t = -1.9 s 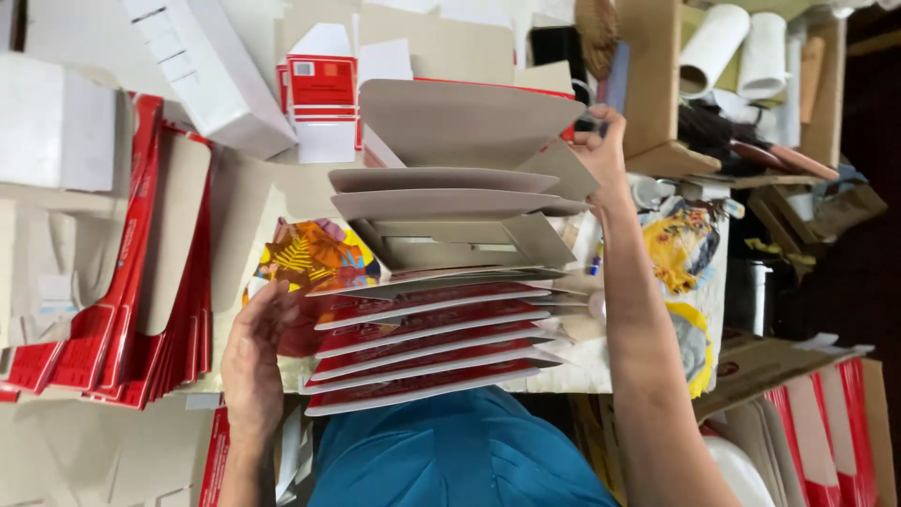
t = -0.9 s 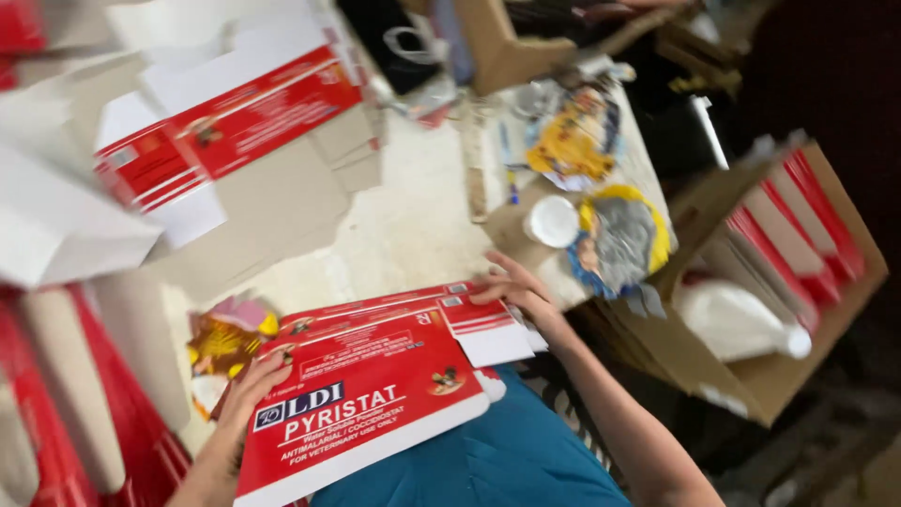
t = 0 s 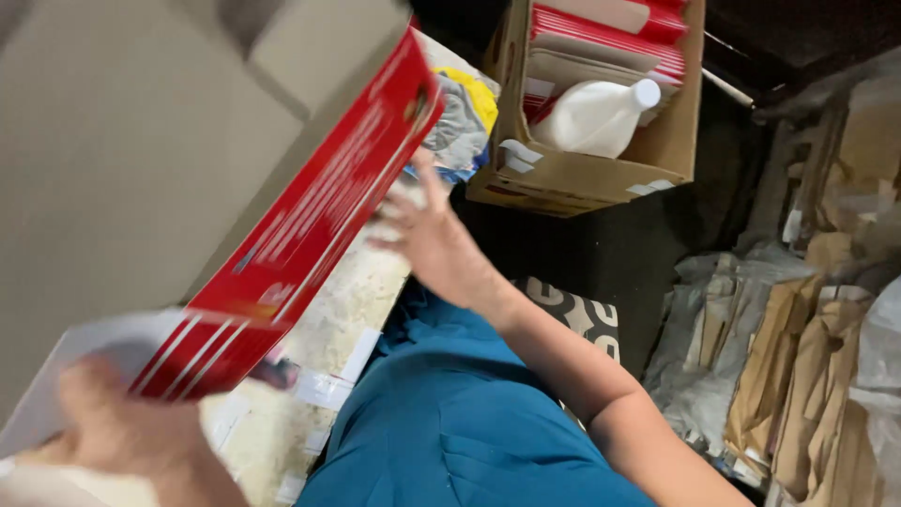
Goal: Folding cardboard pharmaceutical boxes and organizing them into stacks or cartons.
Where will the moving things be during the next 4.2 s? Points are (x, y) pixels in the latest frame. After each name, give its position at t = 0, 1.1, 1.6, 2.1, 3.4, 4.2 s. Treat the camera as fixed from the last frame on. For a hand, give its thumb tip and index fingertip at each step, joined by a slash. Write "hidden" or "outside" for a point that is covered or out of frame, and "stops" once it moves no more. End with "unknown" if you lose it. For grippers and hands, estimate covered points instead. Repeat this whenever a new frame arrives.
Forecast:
stack of red folded medicine boxes: (211, 197) outside outside (801, 9) (687, 92) (698, 55)
brown carton of red folded boxes: (598, 113) (615, 58) (628, 117) (631, 109) (633, 99) (633, 99)
multicolored patchwork cloth pad: (275, 369) hidden (346, 372) (300, 380) hidden hidden
left hand: (100, 363)/(42, 377) (589, 165)/(583, 137) (312, 269)/(301, 293) (557, 145)/(567, 122) (586, 72)/(600, 52) (601, 90)/(615, 76)
right hand: (451, 201)/(416, 145) (880, 37)/(868, 19) outside outside (639, 135)/(651, 73) (636, 119)/(646, 45)

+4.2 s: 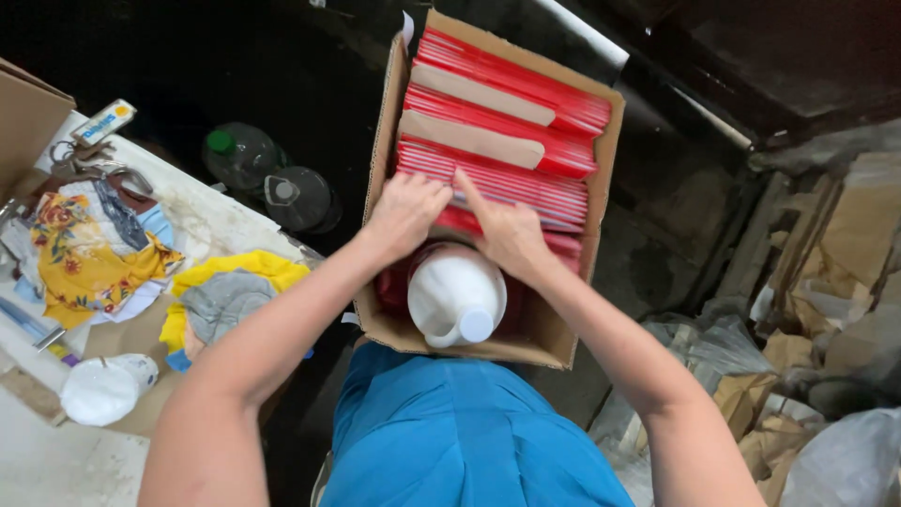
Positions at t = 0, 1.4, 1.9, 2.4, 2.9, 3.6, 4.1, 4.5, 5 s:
stack of red folded medicine boxes: (490, 204) (492, 227) (492, 227) (492, 227) (492, 227) (492, 227) (515, 230) (533, 251) (382, 409)
white plastic jug: (456, 296) (456, 296) (456, 296) (456, 296) (456, 296) (456, 296) (456, 296) (483, 308) (474, 339)
brown carton of red folded boxes: (486, 197) (493, 222) (495, 231) (491, 245) (495, 241) (519, 217) stops
left hand: (430, 213)/(442, 198) (414, 47)/(437, 49) (417, 48)/(441, 55) (424, 55)/(434, 70) (439, 82)/(449, 87) (444, 73)/(462, 38) (453, 171)/(467, 145) (480, 215)/(482, 164) (410, 316)/(422, 292)
right hand: (477, 236)/(463, 169) (603, 155)/(651, 144) (513, 90)/(547, 21) (475, 125)/(481, 66) (483, 96)/(501, 39) (488, 101)/(513, 33) (549, 273)/(537, 231) (503, 339)/(521, 252) (485, 332)/(521, 255)

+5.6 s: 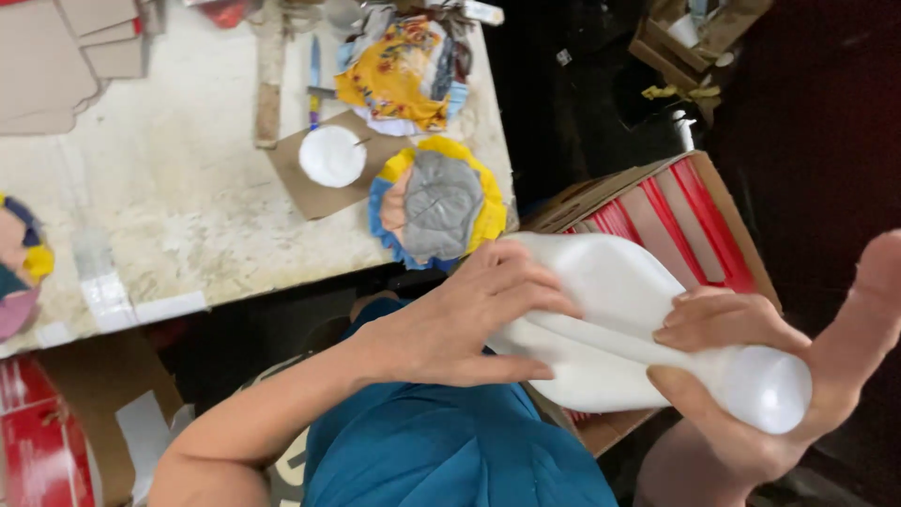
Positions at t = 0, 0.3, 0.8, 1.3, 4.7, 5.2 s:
white plastic jug: (619, 327) (440, 300) (420, 356) (412, 321) (408, 306) hidden
left hand: (545, 376)/(572, 303) (450, 341)/(455, 307) (408, 409)/(425, 389) (364, 293)/(384, 263) (317, 282)/(320, 254) (317, 260)/(316, 229)
right hand: (664, 358)/(876, 256) (464, 336)/(611, 185) (424, 419)/(459, 327) (421, 350)/(439, 297) (412, 303)/(425, 290) (368, 283)/(357, 252)

